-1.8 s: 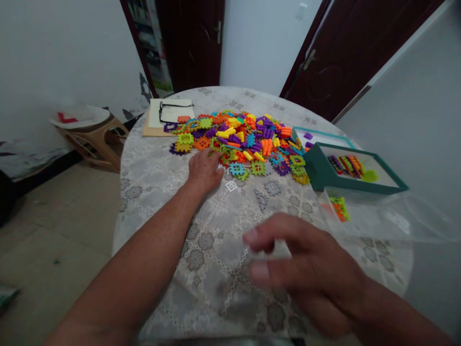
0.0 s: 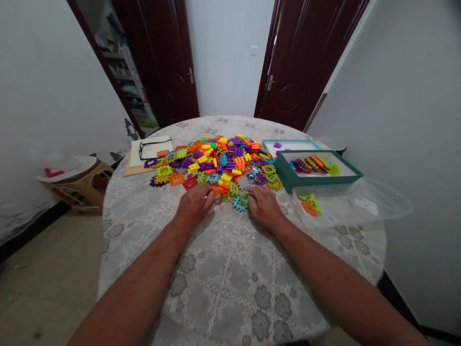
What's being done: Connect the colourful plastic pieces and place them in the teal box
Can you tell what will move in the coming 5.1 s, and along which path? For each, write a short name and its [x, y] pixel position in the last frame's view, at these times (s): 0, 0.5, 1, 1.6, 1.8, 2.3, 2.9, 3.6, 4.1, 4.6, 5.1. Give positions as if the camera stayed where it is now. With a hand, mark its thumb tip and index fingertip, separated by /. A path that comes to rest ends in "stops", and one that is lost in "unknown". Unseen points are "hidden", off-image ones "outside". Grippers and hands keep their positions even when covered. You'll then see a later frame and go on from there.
stack of green, orange and blue gears: [233, 197] [232, 199] [232, 200] [232, 206] [231, 207] [230, 208] [233, 213] [232, 211] stops
left hand: [213, 193]/[215, 194] [220, 197]/[222, 198] [224, 206]/[228, 196] [225, 213]/[230, 205] [224, 213]/[231, 199] [227, 213]/[230, 207] [228, 218]/[235, 203] [227, 216]/[233, 209] [228, 216]/[233, 209] [227, 215]/[233, 205] [229, 214]/[232, 210]
right hand: [250, 198]/[246, 192] [244, 206]/[238, 188] [240, 207]/[236, 189] [242, 208]/[237, 200] [242, 208]/[234, 203] [259, 198]/[254, 192] [255, 195]/[251, 186] [247, 204]/[234, 196] [242, 202]/[240, 200] [247, 199]/[245, 200] [243, 206]/[241, 209]

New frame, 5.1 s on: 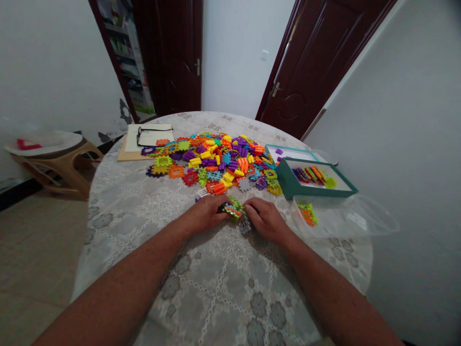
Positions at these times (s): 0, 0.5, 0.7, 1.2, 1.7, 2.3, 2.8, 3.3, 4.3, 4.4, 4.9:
stack of green, orange and blue gears: [233, 210] [234, 213] [236, 212] [235, 215] [235, 216] [239, 206] [306, 161] [304, 165] [299, 174] stops
left hand: [230, 215]/[233, 211] [230, 220]/[237, 208] [231, 220]/[238, 206] [228, 218]/[236, 209] [227, 217]/[236, 210] [234, 210]/[239, 196] [234, 209]/[237, 197] [230, 206]/[233, 196] [203, 188]/[206, 182] [202, 189]/[204, 184] [203, 209]/[207, 201]
right hand: [246, 208]/[242, 212] [248, 212]/[244, 204] [244, 210]/[241, 204] [243, 217]/[237, 208] [236, 229]/[232, 206] [245, 215]/[242, 205] [306, 164]/[307, 162] unknown

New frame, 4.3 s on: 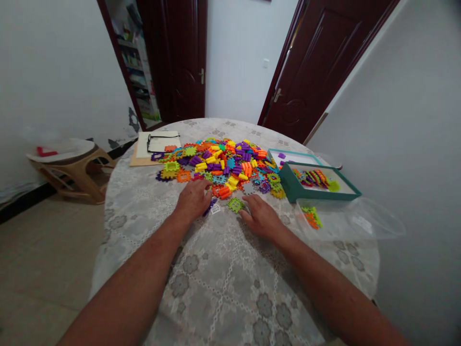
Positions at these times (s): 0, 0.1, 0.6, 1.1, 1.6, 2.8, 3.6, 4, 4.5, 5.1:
stack of green, red and purple gears: hidden hidden hidden hidden hidden [245, 202] [239, 202] [239, 203] [233, 200] [232, 198]
orange ridged block: [222, 192] [222, 192] [222, 192] [222, 192] [226, 192] [242, 216] stops
purple triangular piece: [210, 205] [210, 205] [211, 206] [232, 212] [242, 224] stops
left hand: [209, 191]/[212, 186] [208, 192]/[210, 187] [209, 211]/[213, 204] [230, 217]/[238, 209] [227, 199]/[226, 189] [233, 210]/[235, 207] [231, 206]/[236, 203] [234, 209]/[237, 204] [227, 202]/[234, 199] [228, 200]/[233, 195]
right hand: [242, 211]/[241, 200] [237, 212]/[238, 201] [251, 202]/[253, 188] [259, 194]/[259, 186] [256, 196]/[256, 188] [255, 202]/[250, 193] [245, 207]/[240, 202] [244, 204]/[240, 197] [250, 191]/[246, 179] [241, 199]/[235, 196]

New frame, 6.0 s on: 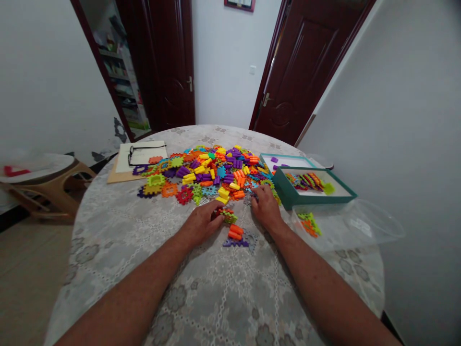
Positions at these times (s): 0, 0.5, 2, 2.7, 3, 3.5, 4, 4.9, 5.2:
right hand: [254, 198]/[249, 191] [241, 203]/[238, 200] [238, 217]/[221, 206] [250, 202]/[255, 196] [256, 199]/[256, 196] [254, 203]/[253, 199] [253, 204]/[255, 201] [244, 204]/[242, 204] [236, 207]/[230, 209]

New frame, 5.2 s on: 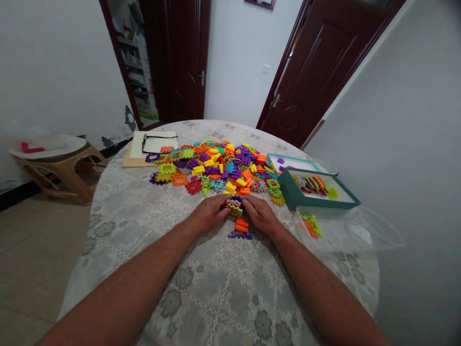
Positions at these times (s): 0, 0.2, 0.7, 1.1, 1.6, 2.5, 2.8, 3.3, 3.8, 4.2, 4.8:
stack of green, red and purple gears: [235, 206] [235, 206] [236, 205] [264, 186] [332, 176] [327, 182] stops
orange ridged block: [242, 226] [242, 226] [242, 226] [242, 226] [242, 226] [242, 226] [242, 226] [240, 224] [243, 223] [245, 222] [261, 211]
red gear: [194, 185] [194, 185] [194, 185] [194, 185] [194, 185] [194, 185] [194, 185] [194, 182] [198, 183] [201, 184] [207, 186]
left hand: [228, 209]/[235, 198] [228, 208]/[235, 197] [229, 208]/[237, 198] [232, 208]/[234, 200] [231, 209]/[232, 208] [231, 210]/[232, 209] [229, 205]/[231, 206] [197, 184]/[199, 175] [212, 194]/[210, 188] [213, 194]/[215, 195] [206, 190]/[212, 180]
right hand: [243, 201]/[236, 203] [242, 201]/[235, 200] [235, 211]/[230, 201] [264, 191]/[263, 184] [336, 175]/[341, 173] [323, 179]/[328, 176] [333, 177]/[326, 171] [236, 247]/[229, 230] [242, 235]/[236, 225] [246, 227]/[242, 217] [265, 210]/[261, 203]

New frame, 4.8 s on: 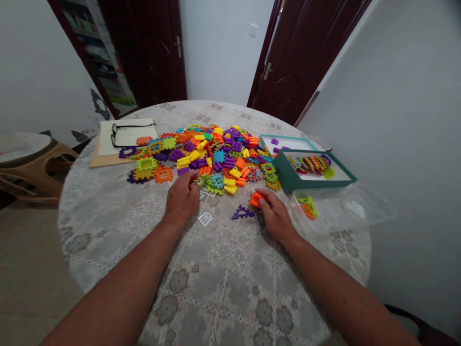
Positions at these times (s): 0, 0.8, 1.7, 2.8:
orange ridged block: [256, 200] [254, 205] [251, 211] [247, 210]
red gear: [194, 180] [199, 184] [199, 183] [205, 186]
left hand: [193, 185]/[199, 172] [199, 187]/[204, 182] [200, 182]/[201, 171] [206, 189]/[209, 178]
right hand: [259, 199]/[255, 192] [259, 205]/[251, 199] [252, 214]/[245, 208] [250, 214]/[242, 209]

